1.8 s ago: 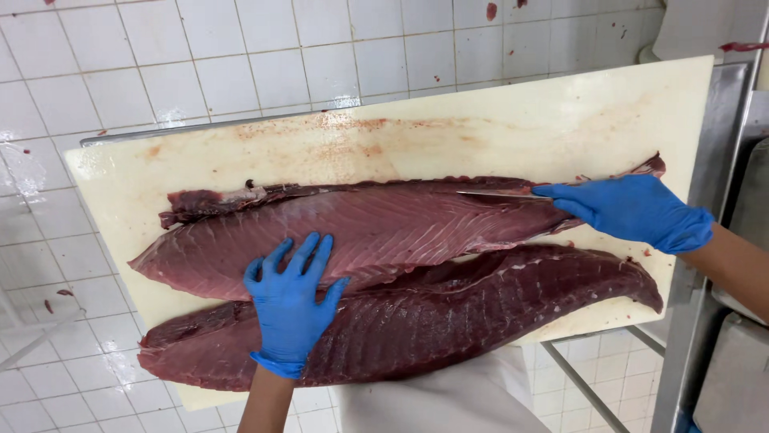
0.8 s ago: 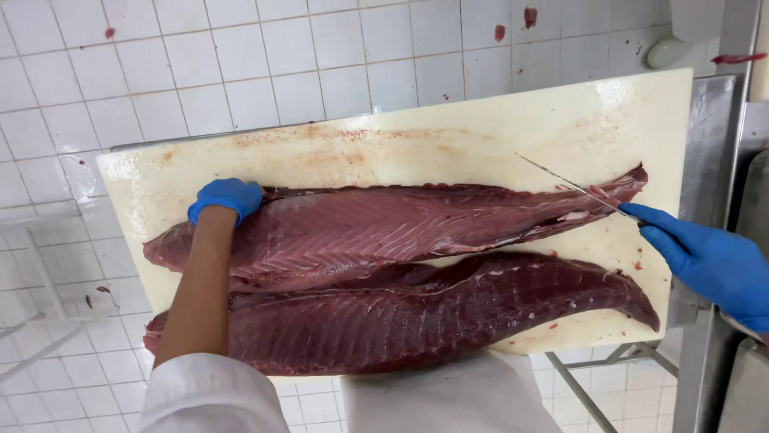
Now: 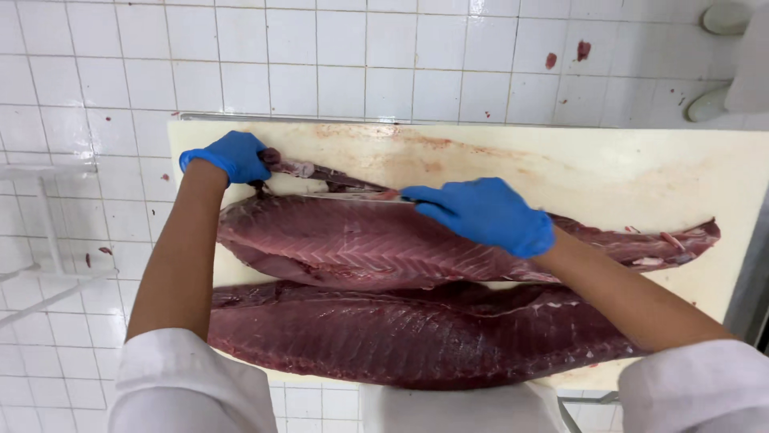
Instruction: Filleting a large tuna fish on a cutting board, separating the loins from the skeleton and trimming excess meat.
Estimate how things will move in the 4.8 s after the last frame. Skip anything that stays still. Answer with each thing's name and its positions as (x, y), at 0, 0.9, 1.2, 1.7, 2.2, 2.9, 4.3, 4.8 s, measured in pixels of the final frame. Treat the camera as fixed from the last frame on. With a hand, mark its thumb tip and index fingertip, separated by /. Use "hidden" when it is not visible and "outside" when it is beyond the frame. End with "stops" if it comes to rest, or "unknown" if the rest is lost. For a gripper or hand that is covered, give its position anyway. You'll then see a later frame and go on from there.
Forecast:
large knife with black handle: (390, 200) (356, 186) (454, 190) (365, 192) (539, 196) (588, 235) outside (686, 209)
long dark strip of tuna: (342, 180) (341, 171) (350, 164) (345, 160) (382, 182) (456, 174) outside (643, 187)
left hand: (269, 173)/(258, 174) (274, 157)/(272, 155) (292, 91)/(298, 98) (265, 121)/(266, 131) (327, 191)/(323, 153) (446, 207)/(442, 157) outside (539, 160)/(508, 173)
right hand: (423, 206)/(413, 198) (373, 186)/(372, 182) (484, 204)/(470, 185) (376, 198)/(366, 185) (574, 209)/(562, 192) (626, 255)/(598, 229) outside (720, 235)/(692, 209)

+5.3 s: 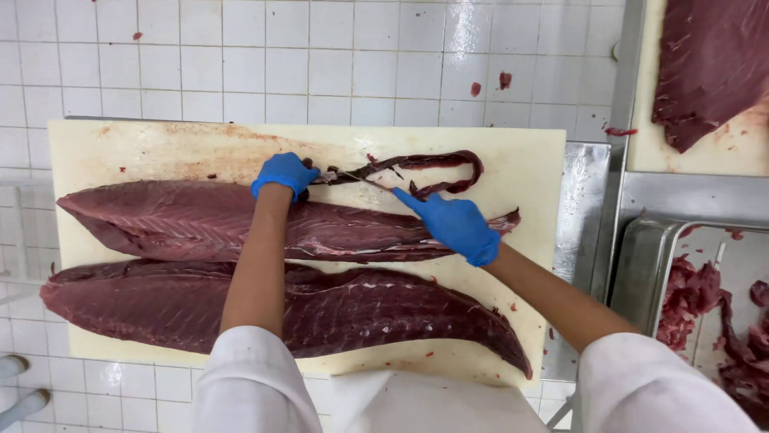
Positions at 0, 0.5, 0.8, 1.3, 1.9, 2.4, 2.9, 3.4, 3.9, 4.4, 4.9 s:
large knife with black handle: (390, 189) (568, 225) (657, 273) outside outside (556, 249) (556, 265) (548, 252) (593, 263) (646, 276) (399, 196)
long dark strip of tuna: (415, 162) (444, 166) (464, 172) outside hidden hidden hidden hidden hidden hidden hidden
small pale sinew scrap: hidden hidden hidden hidden hidden (478, 220) (468, 228) (477, 197) hidden hidden hidden
left hand: (322, 173)/(297, 177) (418, 146)/(408, 145) (453, 179)/(464, 165) outside outside (397, 226)/(397, 211) (458, 225)/(464, 224) (457, 192)/(451, 201) outside (514, 321)/(516, 314) (321, 269)/(318, 265)
right hand: (425, 210)/(400, 189) (600, 255)/(583, 215) (679, 310)/(676, 270) outside outside (570, 285)/(567, 266) (568, 294)/(567, 274) (569, 295)/(565, 262) outside (649, 301)/(648, 291) (409, 194)/(427, 198)

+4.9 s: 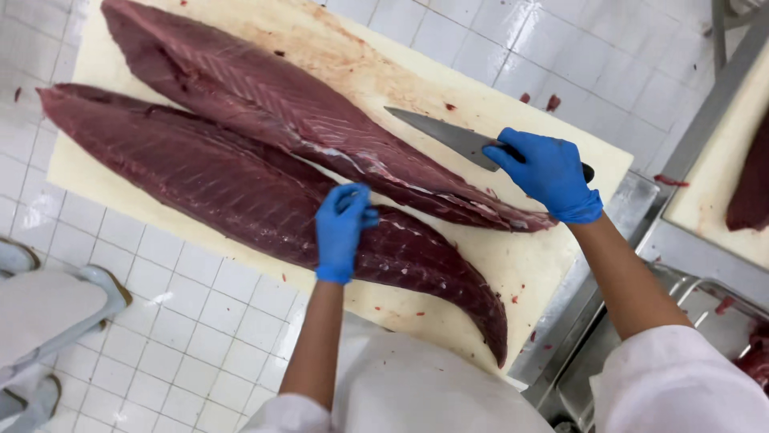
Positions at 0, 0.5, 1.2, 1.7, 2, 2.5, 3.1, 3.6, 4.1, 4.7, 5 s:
large knife with black handle: (478, 148) (421, 151) (398, 159) (525, 163) (443, 155) (517, 174) (473, 167) (463, 185) (604, 205) (481, 199) (517, 202)
thin sinewy tuna trimming: (390, 180) (374, 171) (366, 173) (405, 198) (408, 185) (424, 201) (433, 208) (424, 217) (464, 224) (457, 236) (459, 242)
left hand: (369, 191)/(363, 186) (378, 171)/(377, 167) (373, 175)/(371, 174) (415, 208)/(404, 215) (412, 185)/(407, 189) (429, 214)/(431, 217) (442, 202)/(442, 208) (433, 215)/(433, 220) (455, 232)/(449, 236) (469, 234)/(464, 235) (472, 238)/(467, 240)
right hand: (491, 150)/(504, 161) (431, 150)/(447, 154) (403, 158)/(416, 154) (525, 165)/(548, 163) (446, 159)/(453, 153) (524, 180)/(527, 169) (481, 170)/(486, 164) (472, 187)/(474, 183) (607, 207)/(617, 191) (488, 204)/(494, 197) (523, 205)/(537, 196)

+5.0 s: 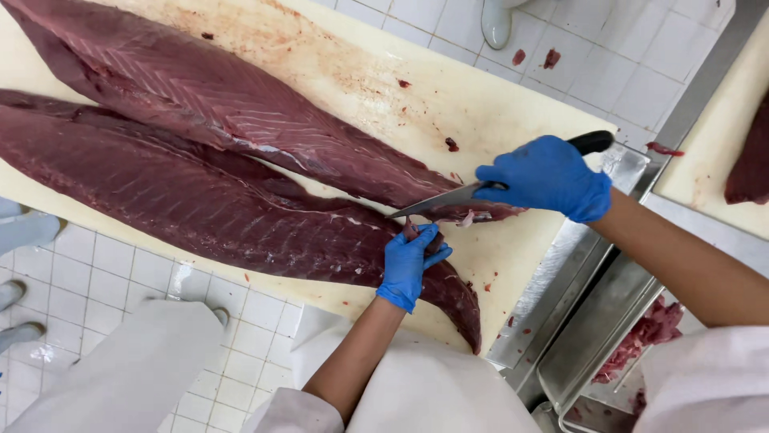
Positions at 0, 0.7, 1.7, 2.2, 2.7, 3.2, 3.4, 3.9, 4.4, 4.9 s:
large knife with black handle: (481, 189) (633, 203) (535, 220) outside outside outside outside (756, 289) (688, 292) (621, 315)
thin sinewy tuna trimming: (423, 232) (476, 223) (479, 235) (669, 291) hidden hidden hidden hidden hidden hidden
left hand: (437, 228)/(433, 230) (470, 208)/(472, 214) (488, 229)/(490, 232) (696, 315)/(675, 316) outside/(672, 420) (665, 403)/(635, 376) (657, 408)/(624, 380) (648, 428)/(620, 377) outside/(617, 398) outside
right hand: (486, 192)/(502, 182) (631, 206)/(650, 196) (534, 221)/(552, 212) outside unknown

